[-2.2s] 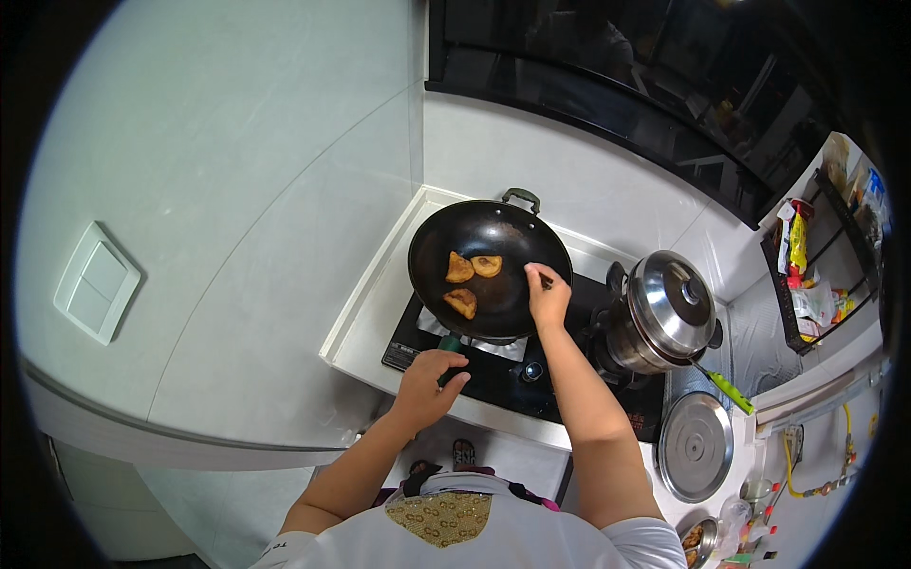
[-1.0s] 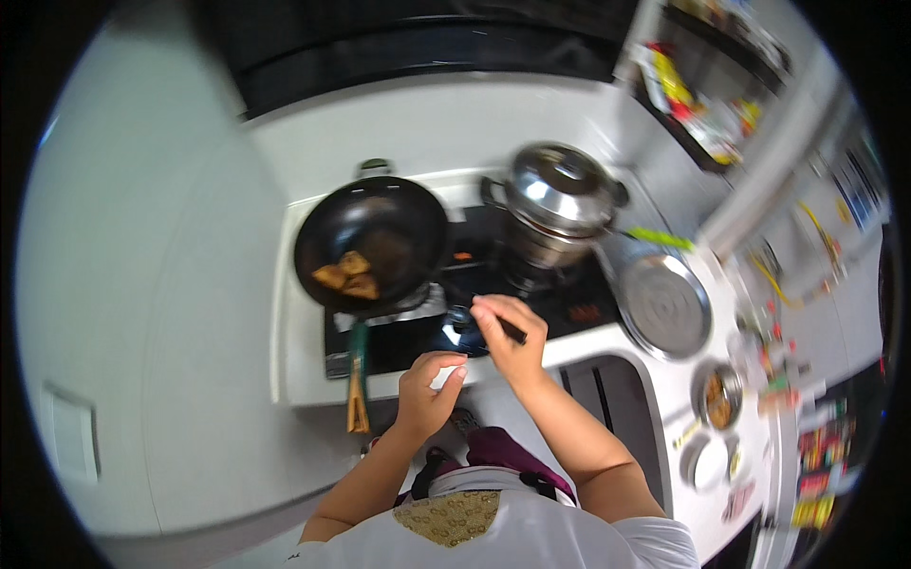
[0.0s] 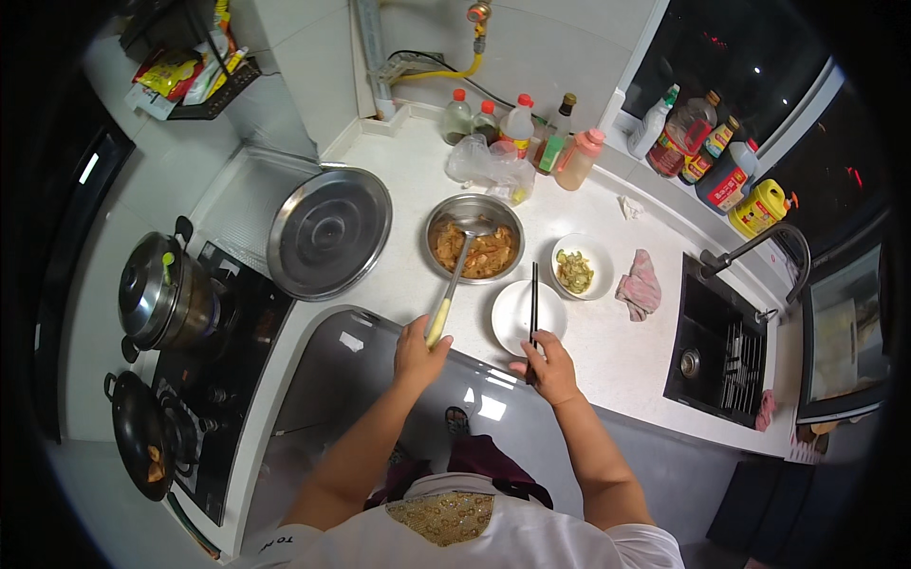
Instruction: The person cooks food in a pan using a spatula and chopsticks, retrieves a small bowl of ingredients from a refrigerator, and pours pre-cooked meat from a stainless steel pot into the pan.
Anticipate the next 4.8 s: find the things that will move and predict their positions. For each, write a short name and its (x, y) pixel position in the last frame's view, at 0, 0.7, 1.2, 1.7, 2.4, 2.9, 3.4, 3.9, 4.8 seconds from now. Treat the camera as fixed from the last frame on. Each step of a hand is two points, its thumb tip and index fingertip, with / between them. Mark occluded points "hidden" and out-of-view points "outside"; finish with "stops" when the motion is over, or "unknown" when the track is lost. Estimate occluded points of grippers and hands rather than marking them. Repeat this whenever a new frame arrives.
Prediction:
black chopsticks: (534, 321) (505, 329) stops
metal spatula with cream handle: (455, 279) (488, 264) (523, 265) (522, 282) (145, 399) (133, 402) (129, 403) (144, 404) (140, 407)
stainless steel bowl: (474, 238) (474, 238) (472, 241) (421, 271) (125, 446) (121, 423) (118, 420) (111, 427) (106, 429)
marinated meat slices: (474, 250) (474, 250) (473, 250) (422, 281) (129, 452) (126, 429) (121, 422) (117, 434) (131, 433)
left hand: (447, 339)/(424, 317) (481, 350)/(479, 330) (456, 269)/(462, 275) (402, 319)/(404, 314) (143, 464)/(141, 461) (131, 435)/(129, 440) (131, 433)/(120, 435) (131, 443)/(115, 443) (125, 448)/(109, 445)
right hand: (518, 361)/(524, 343) (482, 333)/(475, 329) (524, 340)/(524, 335) (556, 369)/(551, 355) (196, 427)/(192, 412) (170, 398)/(154, 390) (166, 390)/(146, 386) stops

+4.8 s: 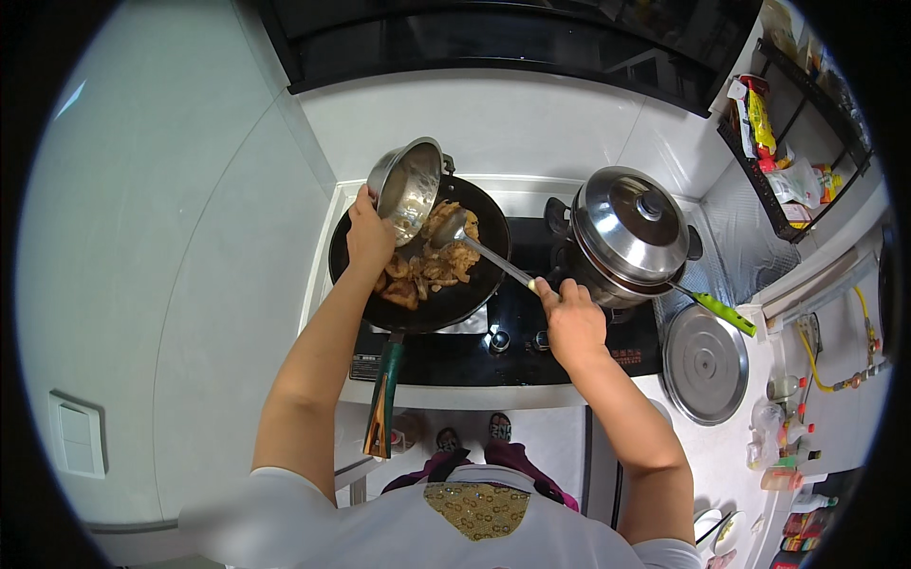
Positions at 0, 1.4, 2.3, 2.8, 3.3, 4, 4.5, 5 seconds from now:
metal spatula with cream handle: (495, 259) (488, 278) (513, 274) (507, 271) (474, 277) (482, 290) stops
stainless steel bowl: (406, 192) (367, 205) (327, 206) (340, 207) (366, 202) (646, 394) (728, 454) (711, 458)
left hand: (381, 221)/(362, 188) (350, 240)/(324, 216) (332, 236)/(311, 225) (342, 236)/(320, 224) (362, 233)/(341, 217) (528, 399)/(536, 401) (687, 454)/(685, 446) (682, 457)/(664, 443)
right hand: (556, 308)/(540, 278) (552, 311)/(534, 284) (574, 322)/(562, 294) (561, 311)/(548, 284) (503, 326)/(508, 296) (599, 461)/(611, 444) (652, 520)/(653, 516) (652, 507)/(653, 502)

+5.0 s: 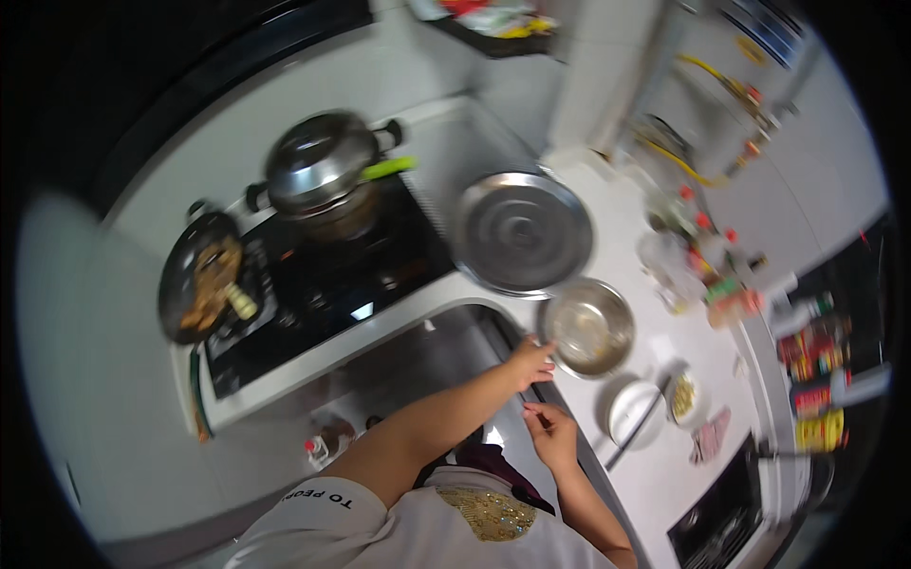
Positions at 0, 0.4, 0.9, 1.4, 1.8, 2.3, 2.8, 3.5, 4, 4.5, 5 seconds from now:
metal spatula with cream handle: (228, 287) (228, 287) (222, 279) (199, 285) (183, 280) (197, 291) (192, 303) (192, 310) (208, 282) (195, 264) (201, 272)
stainless steel bowl: (585, 327) (500, 356) stops
marinated meat slices: (215, 275) (215, 275) (215, 275) (190, 288) (198, 283) (209, 278) (208, 278) (204, 280) (190, 288) stops
golden fried piece: (206, 299) (206, 299) (206, 299) (206, 299) (206, 299) (206, 299) (197, 301) (179, 316) (172, 320) stops
left hand: (553, 341)/(534, 335) (284, 352)/(280, 334) (202, 365)/(202, 360) (222, 371)/(206, 358) (216, 372)/(203, 361) (211, 376)/(200, 366) (208, 378)/(199, 369) (201, 381)/(192, 373) (202, 385)/(193, 375) stops
right hand: (523, 413)/(523, 406) (360, 365)/(360, 356) (264, 312)/(254, 282) (234, 297)/(220, 279) (219, 289)/(204, 275) (221, 299)/(222, 287) (212, 319)/(212, 303) (218, 326)/(217, 311) (246, 286)/(230, 271) (226, 270)/(214, 258) (244, 264)/(219, 260)

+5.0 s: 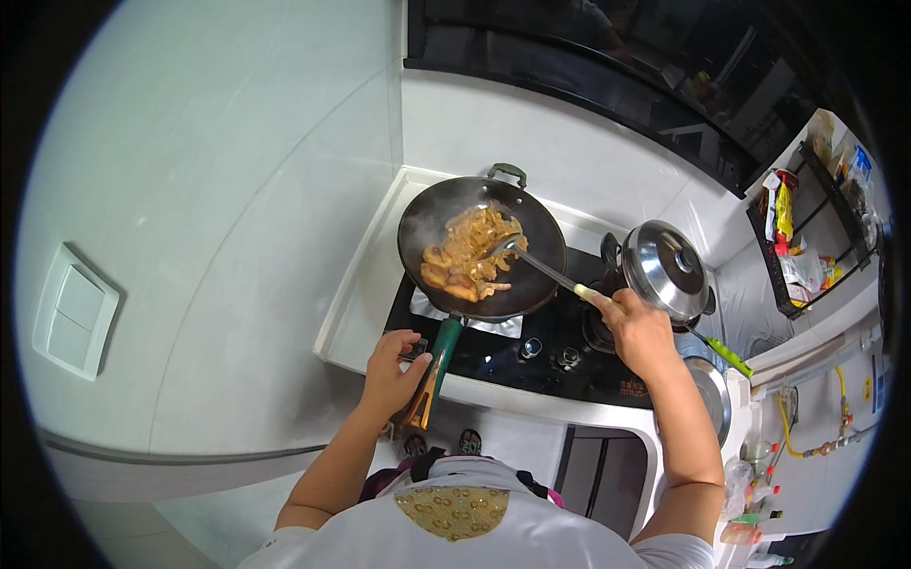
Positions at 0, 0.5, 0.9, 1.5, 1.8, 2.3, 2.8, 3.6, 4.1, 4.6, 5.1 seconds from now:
metal spatula with cream handle: (549, 272) (553, 261) (549, 257) (501, 254) (490, 257) (532, 271) (560, 292) (533, 298) (515, 307) (521, 308) (501, 287)
golden fried piece: (461, 289) (461, 289) (461, 289) (461, 289) (461, 289) (461, 289) (461, 289) (461, 289) (465, 292) (484, 300) (482, 300)
right hand: (613, 320)/(593, 292) (584, 310)/(584, 288) (571, 301)/(572, 281) (529, 291)/(528, 271) (527, 297)/(519, 275) (569, 321)/(560, 294) (615, 351)/(601, 320) (587, 352)/(570, 318) (559, 367)/(547, 335) (578, 367)/(562, 327) (548, 346)/(536, 308)

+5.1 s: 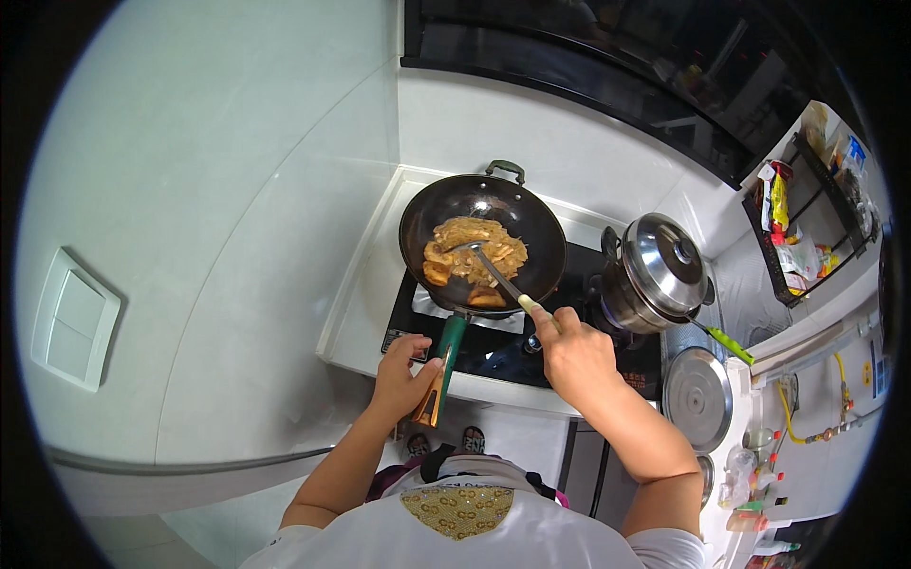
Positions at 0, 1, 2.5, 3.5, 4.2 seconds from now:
metal spatula with cream handle: (505, 283) (480, 280) (562, 298) (527, 266) (511, 260)
right hand: (553, 340)/(541, 303) (512, 324)/(514, 308) (604, 342)/(592, 311) (560, 322)/(555, 294) (532, 316)/(529, 287)

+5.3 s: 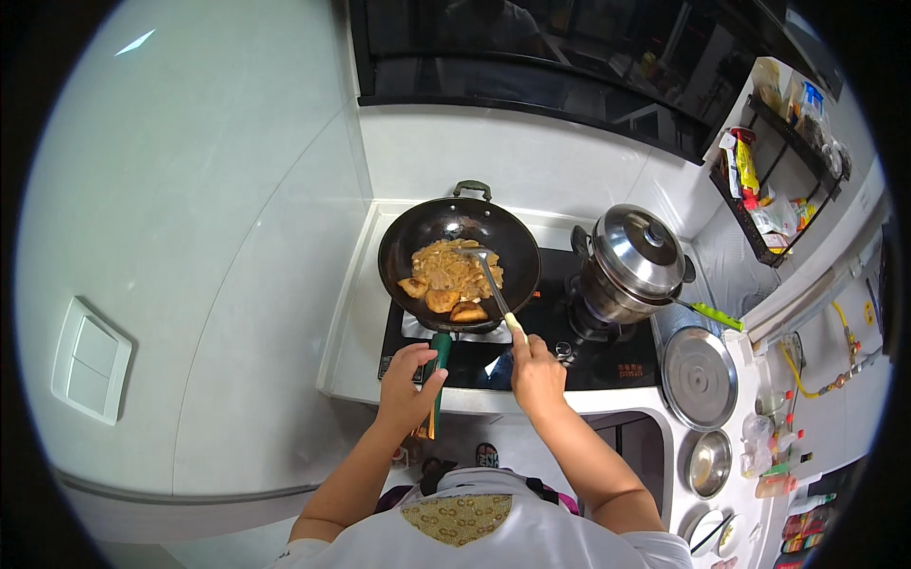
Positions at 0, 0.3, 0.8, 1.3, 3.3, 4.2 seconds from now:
domed steel pot lid: (641, 250) (641, 250) (641, 250) (641, 250) (613, 195) (605, 191)
ladle with green handle: (700, 309) (700, 309) (700, 309) (700, 309) (690, 289) (679, 285)
left hand: (442, 374)/(434, 355) (462, 381)/(457, 359) (520, 426)/(522, 414) (636, 390)/(638, 375) (600, 193)/(589, 189) (586, 198)/(586, 195)
right hand: (515, 352)/(518, 330) (499, 374)/(511, 343) (523, 428)/(531, 421) (656, 382)/(666, 360) (705, 306)/(700, 306) (694, 303)/(689, 303)

